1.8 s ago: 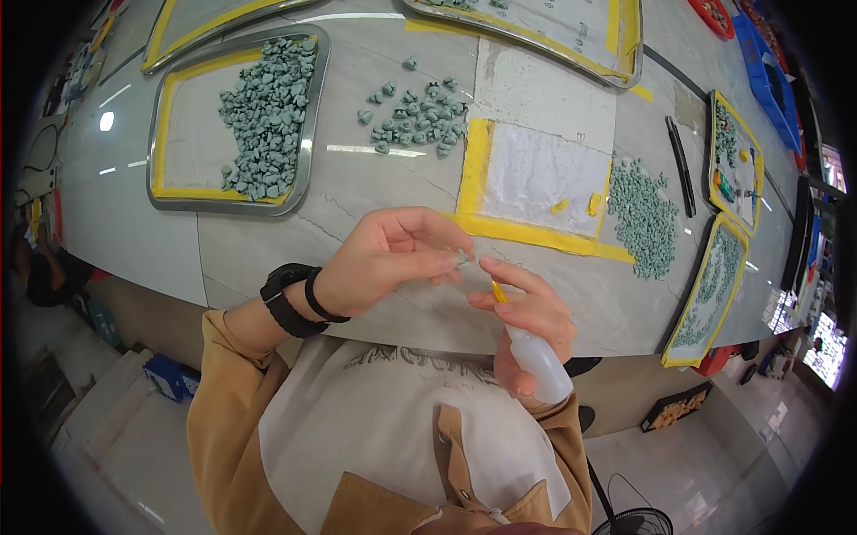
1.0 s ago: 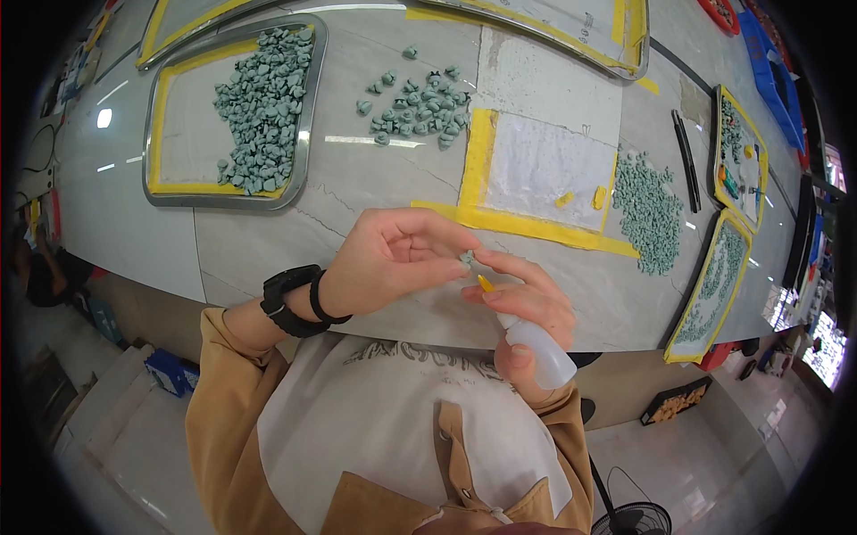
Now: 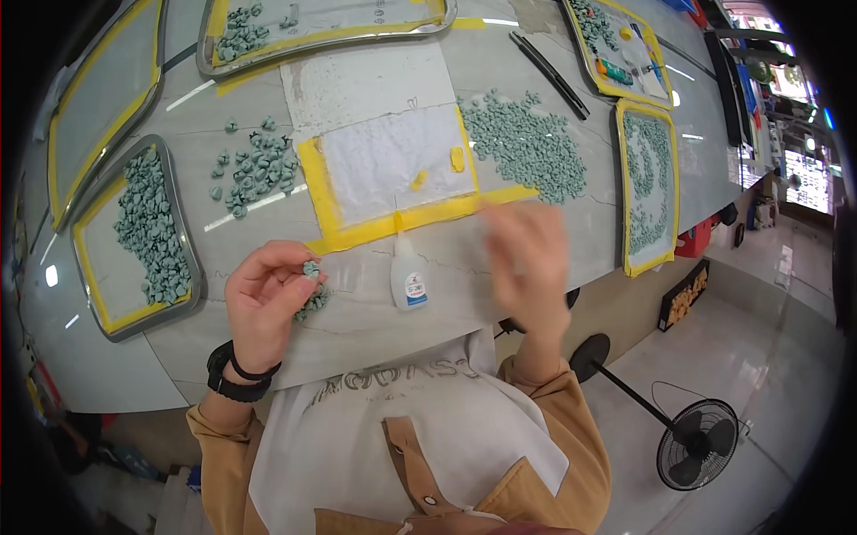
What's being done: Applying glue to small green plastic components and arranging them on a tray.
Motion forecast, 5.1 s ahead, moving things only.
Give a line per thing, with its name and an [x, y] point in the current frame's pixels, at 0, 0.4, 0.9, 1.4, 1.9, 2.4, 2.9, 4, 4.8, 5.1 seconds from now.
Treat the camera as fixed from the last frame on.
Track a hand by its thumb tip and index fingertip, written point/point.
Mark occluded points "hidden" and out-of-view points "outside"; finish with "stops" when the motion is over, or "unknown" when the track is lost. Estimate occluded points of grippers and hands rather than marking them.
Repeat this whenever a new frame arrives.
small green plastic component: [312, 270] [326, 278] [367, 303] [359, 298] [366, 299] [356, 300] [352, 304] [351, 279] [344, 273] [289, 224]
left hand: [307, 282]/[305, 253] [322, 293]/[321, 264] [356, 322]/[366, 289] [348, 320]/[348, 289] [347, 315]/[349, 301] [347, 317]/[344, 296] [343, 318]/[339, 307] [347, 297]/[347, 277] [339, 287]/[336, 270] [288, 229]/[288, 213]
right hand: [498, 240]/[485, 211] [595, 188]/[596, 183] [384, 300]/[383, 292] [373, 305]/[374, 294] [367, 303]/[376, 295] [374, 304]/[373, 293] [368, 309]/[371, 296] [373, 276]/[371, 272] [361, 270]/[359, 268] [368, 261]/[361, 253]

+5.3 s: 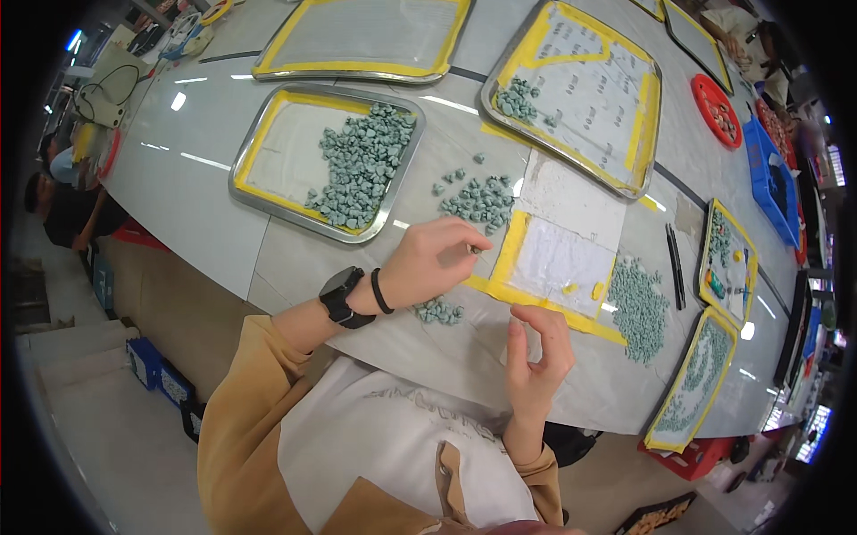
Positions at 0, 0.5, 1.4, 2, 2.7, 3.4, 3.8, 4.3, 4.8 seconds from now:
white glue bottle with yellow nozzle: [521, 351] [521, 351] [521, 351] [521, 351] [521, 351] [524, 351] [568, 405] [560, 392] [556, 378]
left hand: [470, 255]/[485, 243] [474, 262]/[480, 248] [524, 274]/[531, 267] [528, 273]/[524, 272] [518, 275]/[511, 274] [414, 297]/[434, 290] [427, 283]/[436, 276] [481, 312]/[500, 294] [480, 327]/[501, 305]
right hand: [519, 321]/[522, 312] [527, 334]/[527, 326] [409, 362]/[424, 306] [421, 354]/[440, 301] [393, 361]/[413, 302] [509, 371]/[533, 322] [527, 391]/[576, 366] [550, 424]/[533, 341] [547, 376]/[516, 336]

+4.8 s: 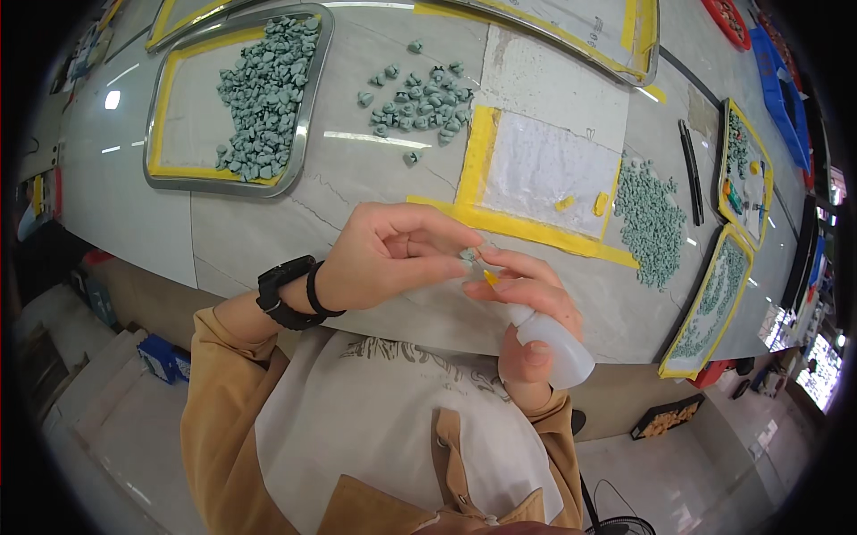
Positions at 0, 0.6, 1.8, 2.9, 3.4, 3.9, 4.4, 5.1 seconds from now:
white glue bottle with yellow nozzle: [552, 345] [550, 341] [522, 292] stops
small green plastic component: [467, 255] [465, 253] [435, 268] [440, 303] [455, 278] [460, 278] [463, 270] [491, 247]
tiny green plastic part: hidden hidden hidden [456, 298] [476, 284] [468, 275] hidden hidden
left hand: [447, 271]/[470, 238] [448, 267]/[470, 235] [421, 275]/[444, 251] [416, 302]/[451, 273] [432, 287]/[455, 262] [441, 287]/[465, 269] [438, 274]/[461, 262] [466, 254]/[491, 227]
right hand: [537, 352]/[494, 283] [529, 347]/[491, 281] [660, 307]/[668, 305] [465, 297]/[485, 288] [480, 305]/[492, 296] [470, 279]/[480, 273] [469, 272]/[483, 269] [498, 261]/[503, 254]

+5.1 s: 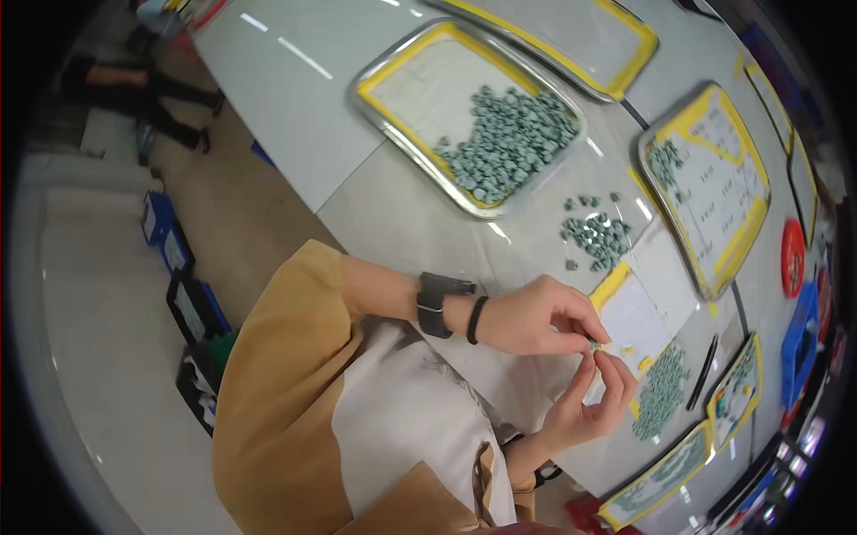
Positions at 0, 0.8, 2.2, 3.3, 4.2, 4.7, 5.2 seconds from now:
small green plastic component: [593, 346] [554, 367] hidden hidden hidden hidden hidden
handful of green plastic components: [597, 238] [597, 238] [597, 238] [593, 237] [580, 227] [608, 200] [637, 169]
left hand: [580, 342]/[603, 334] [538, 366]/[565, 354] [568, 259]/[590, 249] [587, 262]/[621, 241] [590, 237]/[591, 229] [590, 233]/[588, 227] [588, 238]/[583, 233]
right hand: [586, 358]/[596, 354] [558, 381]/[564, 382] [603, 391]/[626, 385] [600, 382]/[609, 379] [598, 383]/[602, 380] [596, 381]/[607, 377] [597, 386]/[602, 384]

